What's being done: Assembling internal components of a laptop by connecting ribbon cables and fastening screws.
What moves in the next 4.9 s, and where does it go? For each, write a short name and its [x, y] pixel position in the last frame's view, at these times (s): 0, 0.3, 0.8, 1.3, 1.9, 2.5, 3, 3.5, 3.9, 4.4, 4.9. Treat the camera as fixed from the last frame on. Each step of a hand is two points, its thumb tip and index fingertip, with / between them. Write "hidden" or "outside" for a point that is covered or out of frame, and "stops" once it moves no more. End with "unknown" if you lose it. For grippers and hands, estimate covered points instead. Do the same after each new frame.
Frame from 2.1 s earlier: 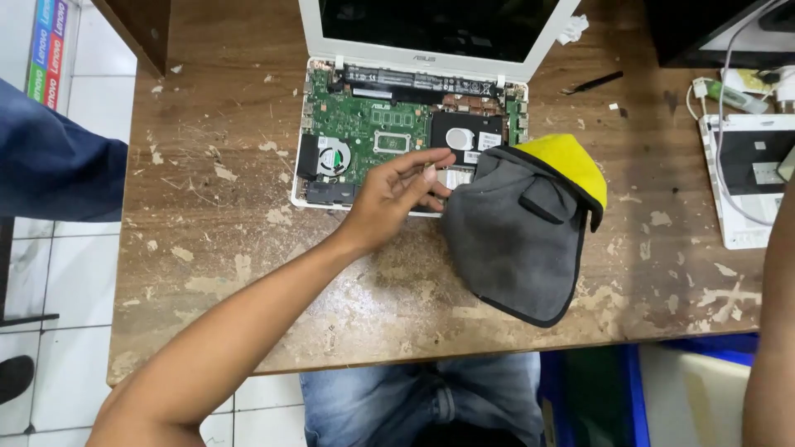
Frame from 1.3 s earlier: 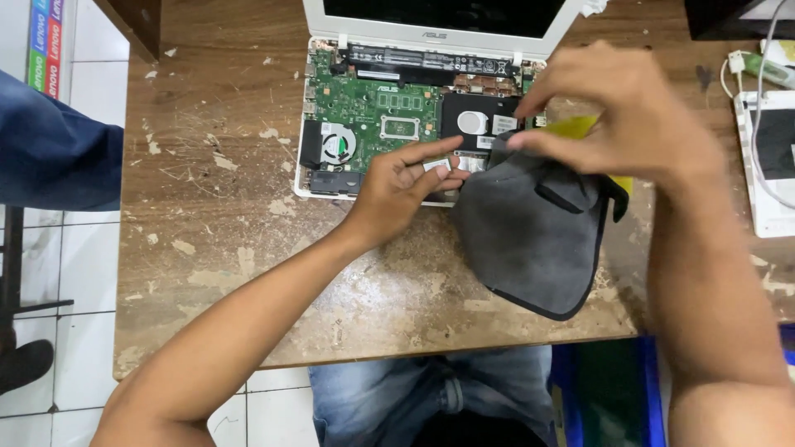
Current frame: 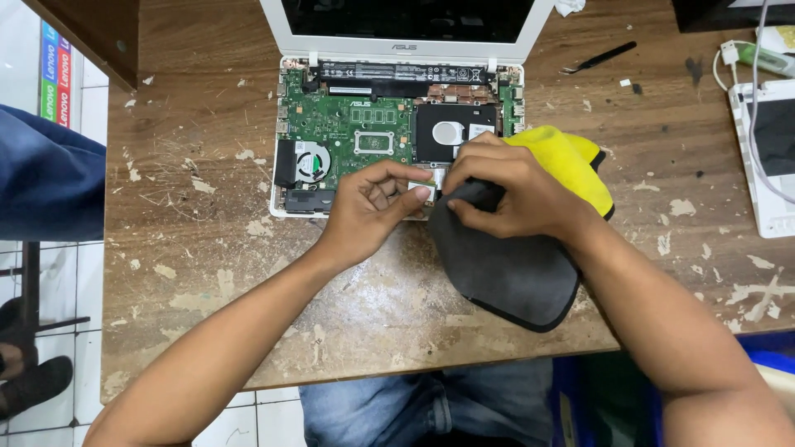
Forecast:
grey and yellow microfiber cloth: [518, 236] [521, 235] [526, 233] [525, 234] [525, 235] [524, 234] [525, 232] [539, 237] [597, 221] [637, 210] [656, 213]
left hand: [428, 192]/[430, 168] [430, 198]/[432, 177] [432, 205]/[431, 186] [431, 205]/[433, 189] [431, 206]/[434, 188] [430, 204]/[433, 185] [435, 211]/[431, 186] [424, 193]/[425, 167] [424, 190]/[428, 166] [429, 197]/[432, 175] [432, 204]/[437, 177]
right hand: [447, 204]/[441, 197] [449, 203]/[449, 192] [450, 210]/[446, 203] [442, 206]/[447, 201] [441, 202]/[446, 199] [442, 199]/[443, 194] [445, 190]/[448, 182] [465, 204]/[465, 206] [536, 187]/[544, 190] [591, 171]/[595, 184] [544, 194]/[612, 190]

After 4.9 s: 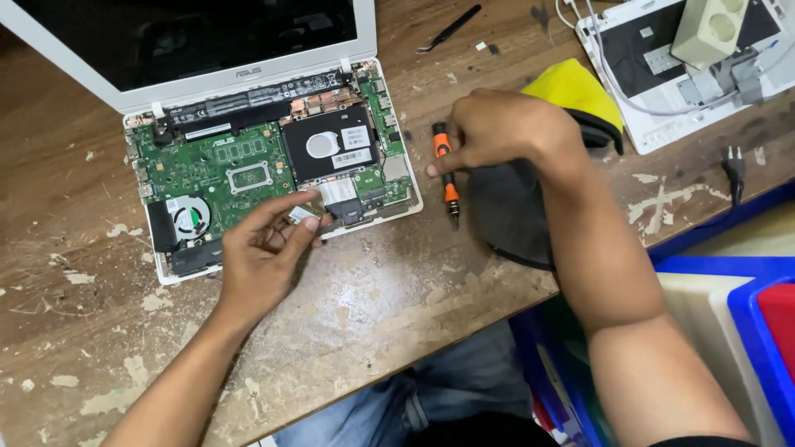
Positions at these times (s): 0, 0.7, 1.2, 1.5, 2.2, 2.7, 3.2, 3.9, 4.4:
small wireless card with white label: [307, 215] [310, 218] [309, 218] [303, 215] [312, 223] [321, 229] [314, 224] [311, 224] [300, 225]
yellow toothbrush: hidden [471, 164] [422, 171] [380, 173] [362, 191] [352, 201] [371, 200] [355, 204] [335, 211]
left hand: [316, 224]/[313, 196] [314, 228]/[315, 194] [314, 229]/[315, 193] [304, 220]/[303, 179] [316, 229]/[313, 216] [324, 235]/[325, 225] [315, 230]/[310, 213] [317, 236]/[313, 214] [327, 226]/[316, 207]
right hand: [431, 177]/[490, 155] [468, 159]/[479, 142] [404, 163]/[410, 156] [341, 192]/[347, 183] [329, 199]/[333, 204] [322, 207]/[323, 212] [343, 209]/[347, 209] [324, 212]/[331, 216] [324, 210]/[332, 207]

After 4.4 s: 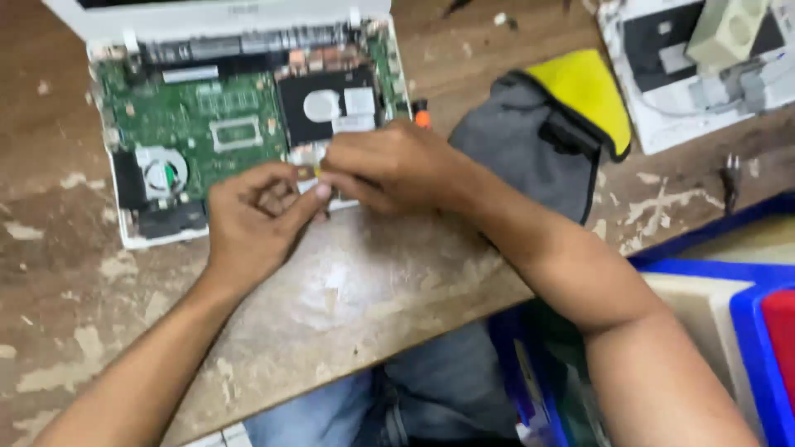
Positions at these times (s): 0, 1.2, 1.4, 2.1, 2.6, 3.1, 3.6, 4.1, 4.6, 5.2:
small wireless card with white label: [311, 185] [319, 177] [321, 178] [323, 184] [327, 184] [321, 184] [329, 193] [330, 195] [327, 190] [326, 189]
yellow toothbrush: [354, 174] [383, 152] [387, 158] [380, 171] [373, 170] [383, 161] [375, 169] [371, 182] [368, 172] [376, 168]
left hand: [339, 191]/[329, 169] [327, 184]/[332, 168] [323, 184]/[328, 165] [331, 192]/[314, 156] [336, 199]/[335, 158] [332, 192]/[322, 149] [337, 202]/[333, 185] [339, 201]/[336, 197] [338, 203]/[335, 199] [331, 200]/[338, 193]
right hand: [343, 170]/[351, 169] [353, 157]/[360, 157] [357, 160]/[365, 162] [352, 173]/[362, 180] [345, 175]/[349, 178] [349, 160]/[349, 163] [341, 171]/[344, 177] [338, 181]/[344, 186] [339, 178]/[340, 184] [339, 165]/[341, 170]

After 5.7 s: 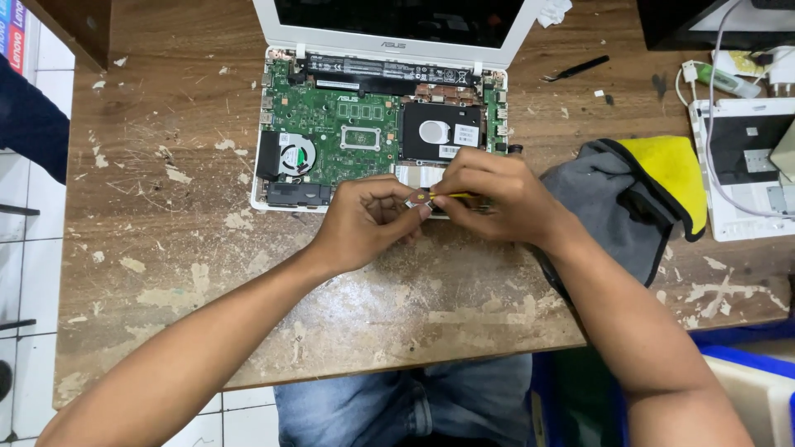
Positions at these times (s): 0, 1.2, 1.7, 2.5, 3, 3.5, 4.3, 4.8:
small wireless card with white label: [419, 204] [418, 200] [418, 197] [421, 197] [421, 199] [418, 199] [407, 192] [421, 195]
right hand: [435, 192]/[436, 195] [439, 176]/[441, 178] [442, 176]/[446, 176] [654, 429]/outside [536, 203]/[546, 208] [448, 191]/[456, 175] unknown

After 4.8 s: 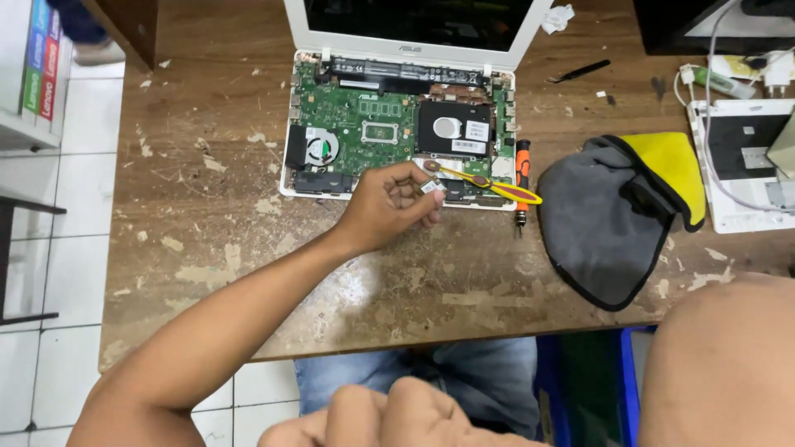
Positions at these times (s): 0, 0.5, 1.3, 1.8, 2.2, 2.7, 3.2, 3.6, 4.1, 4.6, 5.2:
left hand: [438, 196]/[436, 195] [436, 202]/[434, 201] [438, 205]/[433, 200] [436, 203]/[432, 200] [435, 203]/[432, 198] [432, 203]/[432, 198] [431, 204]/[433, 198] [434, 205]/[433, 198] [429, 194]/[429, 180] stops

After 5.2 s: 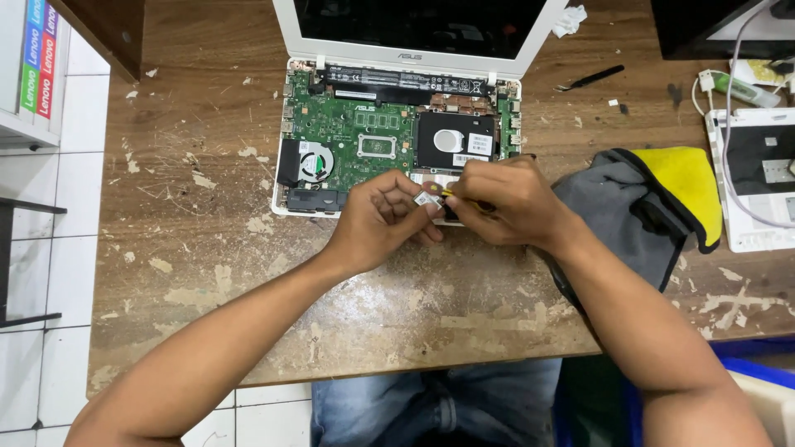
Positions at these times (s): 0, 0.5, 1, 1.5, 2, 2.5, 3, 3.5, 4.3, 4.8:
small wireless card with white label: [427, 200] [422, 191] [421, 193] [431, 205] [426, 206] [430, 211] [437, 215] [439, 218] [436, 208] [434, 206]
left hand: [434, 209]/[431, 201] [425, 197]/[422, 186] [425, 201]/[421, 189] [427, 216]/[431, 208] [425, 209]/[431, 208] [428, 215]/[432, 217] [434, 219]/[434, 219] [437, 224]/[438, 221] [435, 214]/[445, 209] [434, 213]/[442, 208]
right hand: [452, 194]/[461, 203] [452, 192]/[466, 201] [459, 186]/[469, 195] [456, 195]/[467, 204] [451, 206]/[478, 216] [450, 210]/[467, 218] [450, 208]/[466, 217] [449, 199]/[458, 210] [449, 208]/[461, 216] [450, 206]/[463, 214]

